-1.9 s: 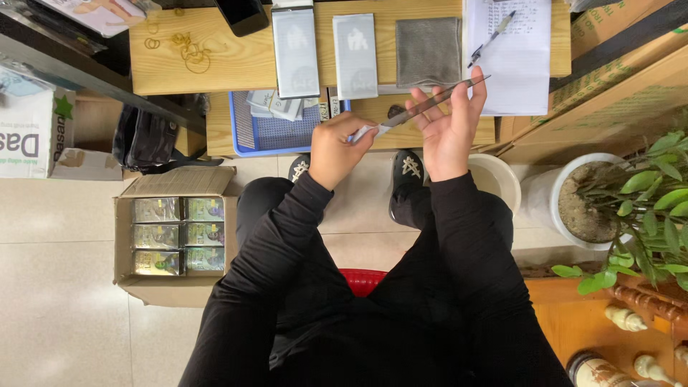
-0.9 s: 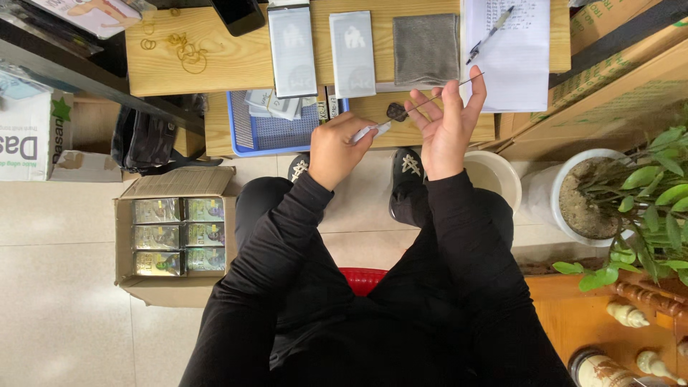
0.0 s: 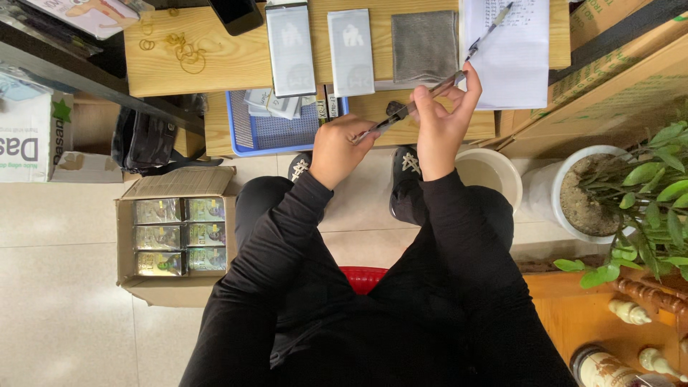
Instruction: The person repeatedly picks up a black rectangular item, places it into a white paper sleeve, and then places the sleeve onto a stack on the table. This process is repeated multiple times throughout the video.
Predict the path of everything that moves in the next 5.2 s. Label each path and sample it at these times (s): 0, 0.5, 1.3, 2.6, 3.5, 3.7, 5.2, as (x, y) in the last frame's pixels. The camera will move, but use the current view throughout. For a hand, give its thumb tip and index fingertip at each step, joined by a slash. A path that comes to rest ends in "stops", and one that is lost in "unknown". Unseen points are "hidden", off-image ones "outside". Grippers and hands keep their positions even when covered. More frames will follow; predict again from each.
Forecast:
white paper sleeve: (368, 133) (375, 133) (366, 139) (373, 104) (367, 101) (368, 101) (362, 101)
black screen protector: (425, 98) (407, 102) hidden hidden hidden hidden hidden
left hand: (377, 137)/(375, 138) (381, 140)/(381, 134) (359, 114)/(353, 100) (367, 120)/(332, 112) (340, 101)/(335, 95) (333, 109)/(328, 96) (343, 104)/(331, 101)
right hand: (422, 94)/(466, 71) (390, 109)/(438, 75) (378, 129)/(381, 95) (378, 118)/(411, 111) (398, 104)/(402, 108) (403, 110)/(406, 109) (387, 109)/(397, 103)

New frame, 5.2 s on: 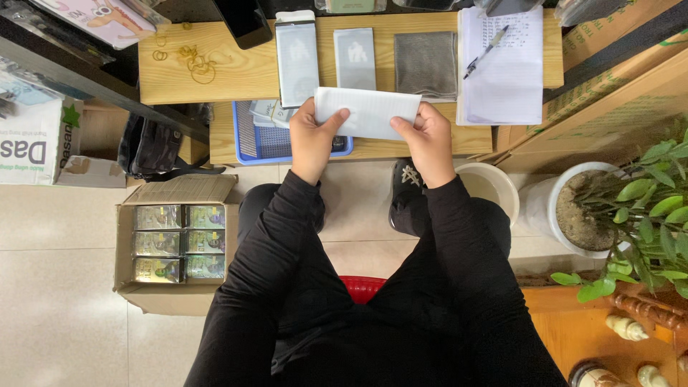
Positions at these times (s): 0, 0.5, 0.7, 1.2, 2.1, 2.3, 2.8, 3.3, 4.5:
white paper sleeve: (367, 113) (373, 101) (354, 97) (298, 62) stops
white paper sleeve: (355, 60) (355, 60) (355, 60) (355, 60) (355, 70) (360, 79) (370, 106) (329, 143) (426, 181)
left hand: (348, 115)/(337, 112) (337, 106)/(327, 96) (347, 115)/(342, 106) (298, 87)/(290, 75) (353, 100)/(352, 117) (351, 112)/(349, 120) (336, 116)/(349, 111) (309, 109)/(374, 127) (381, 147)/(416, 165)
right hand: (390, 121)/(400, 115) (402, 117)/(398, 112) (368, 140)/(359, 125) (361, 156)/(358, 137) (364, 162)/(361, 146) (371, 157)/(371, 140) (366, 145)/(363, 157) (338, 178)/(343, 184) (440, 114)/(442, 120)

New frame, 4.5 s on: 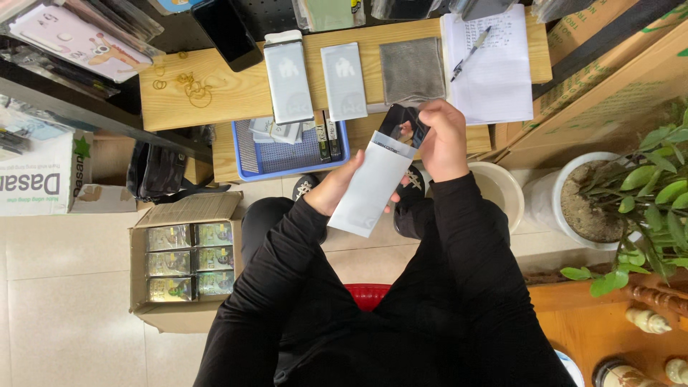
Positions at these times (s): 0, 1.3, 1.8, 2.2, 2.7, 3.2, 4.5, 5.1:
white paper sleeve: (372, 185) (347, 220) (328, 207) (274, 189) (291, 196) (301, 213) (312, 212) (321, 203)
black screen protector: (402, 129) (372, 172) (353, 156) (310, 134) (327, 141) (352, 163) (353, 164) (345, 149)
left hand: (366, 154)/(404, 170) (357, 146)/(400, 158) (327, 132)/(360, 133) (276, 113)/(328, 105) (297, 123)/(341, 119) (336, 137)/(372, 143) (336, 136)/(377, 145) (313, 125)/(343, 122)
right hand: (425, 118)/(427, 124) (416, 117)/(387, 100) (361, 162)/(347, 122) (321, 225)/(299, 191) (335, 215)/(311, 182) (381, 157)/(375, 107) (374, 155)/(365, 112) (383, 148)/(362, 110)

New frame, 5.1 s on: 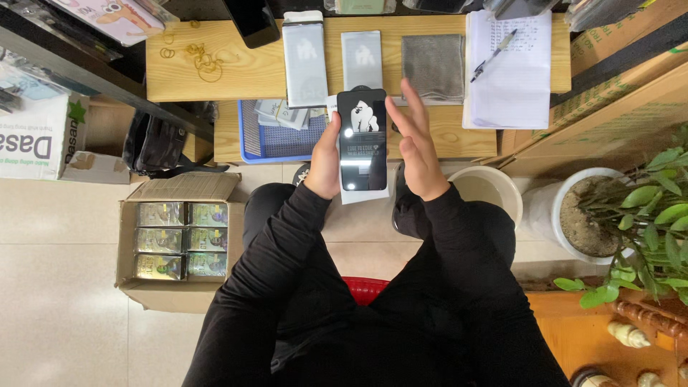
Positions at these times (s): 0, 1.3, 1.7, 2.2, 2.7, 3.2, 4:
white paper sleeve: (363, 196) (335, 170) (330, 163) (340, 170) (335, 153) (365, 163) (349, 147)
black screen protector: (362, 140) (325, 116) (316, 114) (331, 119) (343, 123) (381, 152) (422, 151)
left hand: (332, 111)/(363, 111) (291, 99)/(301, 75) (281, 97)/(294, 77) (297, 96)/(311, 79) (329, 106)/(324, 74) (400, 167)/(389, 105) (357, 133)/(345, 83)
right hand: (407, 143)/(388, 101) (345, 208)/(328, 167) (362, 194)/(347, 151) (351, 209)/(336, 168) (361, 203)/(339, 165) (399, 161)/(381, 119) (462, 125)/(416, 95)

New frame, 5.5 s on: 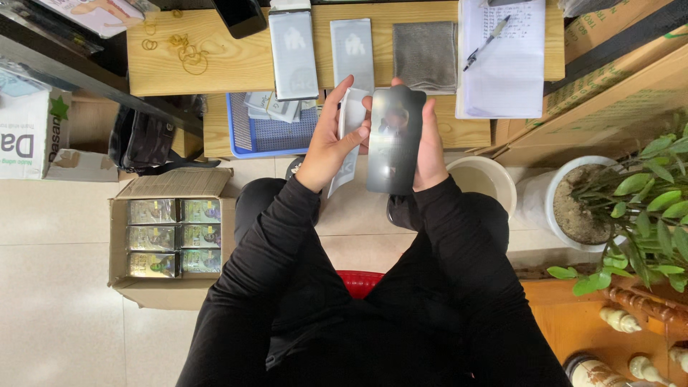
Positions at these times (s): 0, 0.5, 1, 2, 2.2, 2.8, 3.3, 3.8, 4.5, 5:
white paper sleeve: (347, 140) (348, 139) (349, 138) (358, 188) (362, 195) (361, 197) (359, 206) (365, 164) (363, 198) (382, 199)
black screen protector: (394, 140) (396, 142) (397, 143) (372, 130) (374, 135) (374, 141) (381, 147) (440, 132) (442, 132) (417, 129)
left hand: (365, 131)/(346, 79) (367, 136)/(350, 83) (372, 139)/(351, 86) (361, 127)/(376, 118) (349, 123)/(392, 130) (349, 130)/(392, 137) (363, 127)/(400, 140) (379, 147)/(384, 148) (395, 174)/(394, 176) (402, 176)/(405, 178)
right hand: (433, 103)/(394, 84) (440, 111)/(397, 89) (437, 114)/(400, 90) (415, 111)/(409, 87) (410, 120)/(411, 91) (407, 136)/(411, 101) (425, 116)/(407, 82) (500, 89)/(455, 72) (495, 87)/(446, 73) (464, 96)/(418, 78)

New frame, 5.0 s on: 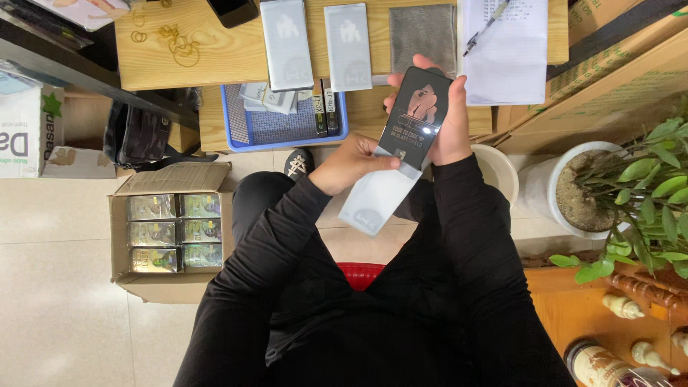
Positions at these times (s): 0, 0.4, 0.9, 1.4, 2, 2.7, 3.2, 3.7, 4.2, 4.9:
white paper sleeve: (381, 191) (369, 173) (360, 157) (362, 150) (369, 101) (366, 101) (364, 98) (365, 97) (368, 101) (360, 95)
black screen protector: (415, 118) (378, 120) hidden hidden hidden hidden hidden hidden hidden hidden
left hand: (400, 168)/(404, 169) (377, 135)/(378, 136) (367, 121)/(366, 117) (373, 135)/(368, 121) (364, 116)/(328, 94) (345, 107)/(331, 94) (334, 103)/(330, 94) (323, 93)/(332, 90) (363, 115)/(331, 96) (331, 97)/(330, 91)
right hand: (462, 83)/(415, 65) (406, 98)/(361, 104) (368, 142)/(365, 113) (374, 129)/(374, 111) (375, 115)/(407, 103) (377, 104)/(399, 101) (405, 106)/(414, 106) (391, 99)/(397, 96) (368, 116)/(402, 108) (390, 96)/(389, 100)

